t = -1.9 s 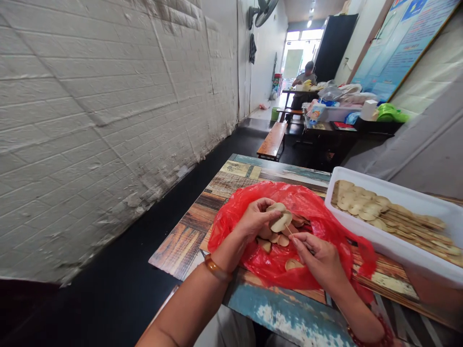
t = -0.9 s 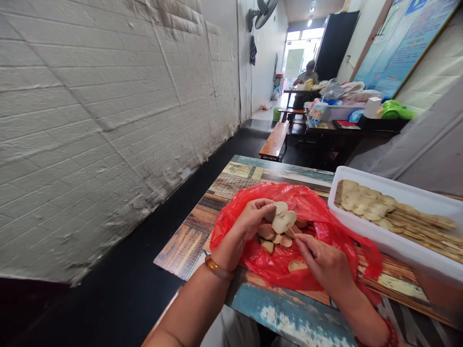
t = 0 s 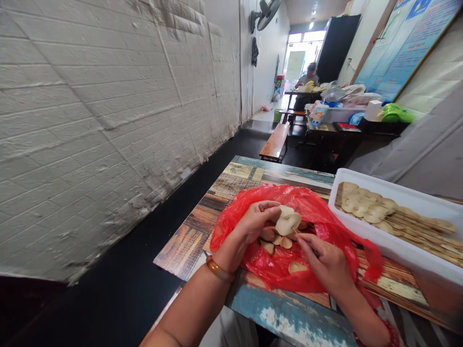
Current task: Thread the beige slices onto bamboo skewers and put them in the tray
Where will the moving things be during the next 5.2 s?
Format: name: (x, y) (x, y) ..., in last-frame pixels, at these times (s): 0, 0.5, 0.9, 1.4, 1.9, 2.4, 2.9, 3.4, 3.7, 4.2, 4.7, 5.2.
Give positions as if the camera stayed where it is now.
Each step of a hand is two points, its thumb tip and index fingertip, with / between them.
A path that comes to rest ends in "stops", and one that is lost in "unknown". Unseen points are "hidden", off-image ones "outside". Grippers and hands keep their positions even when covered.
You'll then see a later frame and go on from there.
beige slice: (285, 212) (285, 210) (281, 211) (277, 208) (279, 209) (281, 209) stops
left hand: (282, 210)/(282, 207) (282, 211)/(281, 216) (281, 209)/(279, 214) (276, 206)/(276, 211) (278, 208)/(275, 215) (279, 209)/(279, 213) (279, 210)/(281, 213) (283, 212)/(283, 216) (279, 206)/(285, 208) (286, 215)/(285, 215) stops

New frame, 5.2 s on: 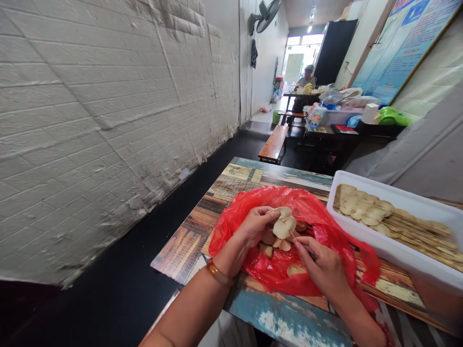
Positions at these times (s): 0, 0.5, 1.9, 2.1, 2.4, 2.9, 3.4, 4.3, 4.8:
bamboo skewer with beige slices: (287, 228) (289, 226) (284, 222) (287, 225) (289, 228) (289, 221) (310, 211) (304, 211) (301, 214)
beige slice: (283, 212) (286, 210) (275, 204) (277, 206) (281, 209) (283, 210) hidden hidden hidden
beige slice: hidden hidden hidden hidden hidden hidden hidden (289, 226) (272, 203)
left hand: (280, 213)/(280, 217) (282, 213)/(288, 213) (280, 207)/(278, 206) (282, 210)/(281, 208) (286, 213)/(285, 212) (271, 198)/(282, 203) (284, 211)/(287, 211) (287, 233)/(288, 231) (273, 202)/(271, 199)

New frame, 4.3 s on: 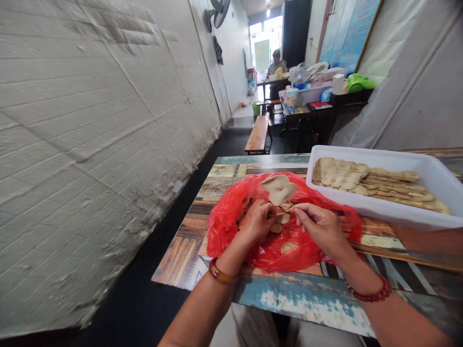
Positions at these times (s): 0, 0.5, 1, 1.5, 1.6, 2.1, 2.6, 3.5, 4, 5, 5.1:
bamboo skewer with beige slices: (281, 194) (280, 197) (267, 215) (267, 215) (268, 215) (268, 214) (269, 213) (268, 212) (267, 212) (264, 215) (264, 215)
beige slice: (275, 211) (251, 193) (242, 190) (241, 190) (241, 190) (243, 190) (247, 191) (247, 193) stops
left hand: (274, 218)/(275, 216) (250, 193)/(250, 190) (241, 192)/(240, 185) (240, 192)/(239, 186) (241, 192)/(239, 186) (243, 193)/(242, 186) (248, 193)/(248, 188) (249, 195)/(248, 189) (245, 193)/(249, 192) (244, 196)/(246, 199) (244, 195)/(246, 199)
right hand: (295, 210)/(290, 214) (293, 217)/(288, 218) (281, 231)/(277, 230) stops

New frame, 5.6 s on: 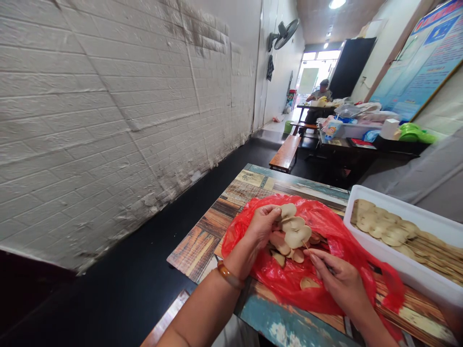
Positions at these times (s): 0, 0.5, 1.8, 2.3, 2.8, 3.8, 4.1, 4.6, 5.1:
bamboo skewer with beige slices: (297, 235) (297, 234) (298, 232) (291, 228) (292, 229) (304, 227) (304, 226) (303, 228) (325, 225)
beige slice: (287, 211) (288, 211) (292, 208) (280, 208) (282, 208) (293, 207) (296, 206) (293, 208) hidden
left hand: (284, 209)/(284, 213) (285, 210)/(286, 212) (286, 206)/(293, 211) (284, 205)/(285, 208) (287, 208)/(287, 213) (297, 216)/(300, 216) (304, 227)/(300, 212) (295, 214)/(296, 213) (309, 246)/(309, 243)
right hand: (312, 258)/(303, 253) (311, 258)/(303, 252) (312, 254)/(302, 254) (308, 257)/(299, 254) (308, 258)/(299, 258) (315, 250)/(306, 252) (317, 249)/(309, 249) (314, 250)/(306, 251) (337, 244)/(326, 244)

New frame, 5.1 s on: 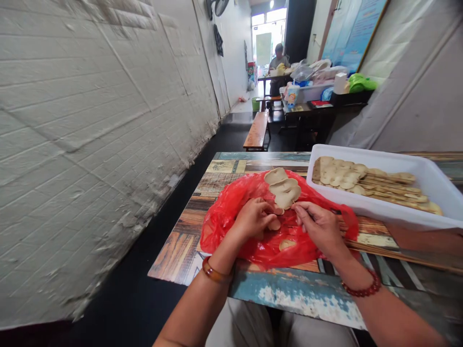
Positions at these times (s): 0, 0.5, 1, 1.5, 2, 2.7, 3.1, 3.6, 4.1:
bamboo skewer with beige slices: (287, 194) (284, 194) (275, 206) (268, 214) stops
small beige slice: (274, 223) (271, 211) (245, 188) (241, 189) (243, 190) (245, 189) stops
left hand: (278, 217)/(278, 214) (279, 211)/(272, 214) (249, 190)/(250, 190) (243, 189)/(244, 191) (245, 190)/(246, 193) (247, 191)/(250, 189) (252, 192)/(254, 190) (246, 191)/(247, 196) (245, 193)/(246, 199)
right hand: (297, 207)/(291, 210) (294, 210)/(289, 212) (287, 219)/(283, 223) (281, 227)/(278, 231) stops

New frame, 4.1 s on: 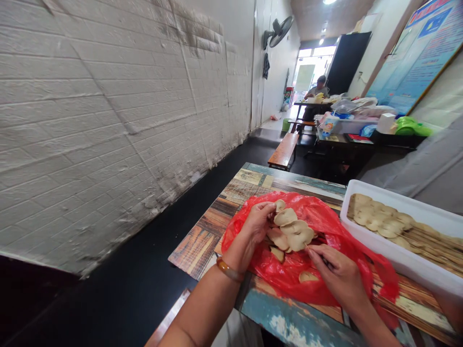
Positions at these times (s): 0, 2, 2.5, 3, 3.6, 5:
left hand: (278, 207)/(276, 213) (277, 199)/(282, 209) (285, 208)/(280, 213) (284, 209)/(281, 207) (272, 197)/(285, 205) (280, 202)/(291, 209)

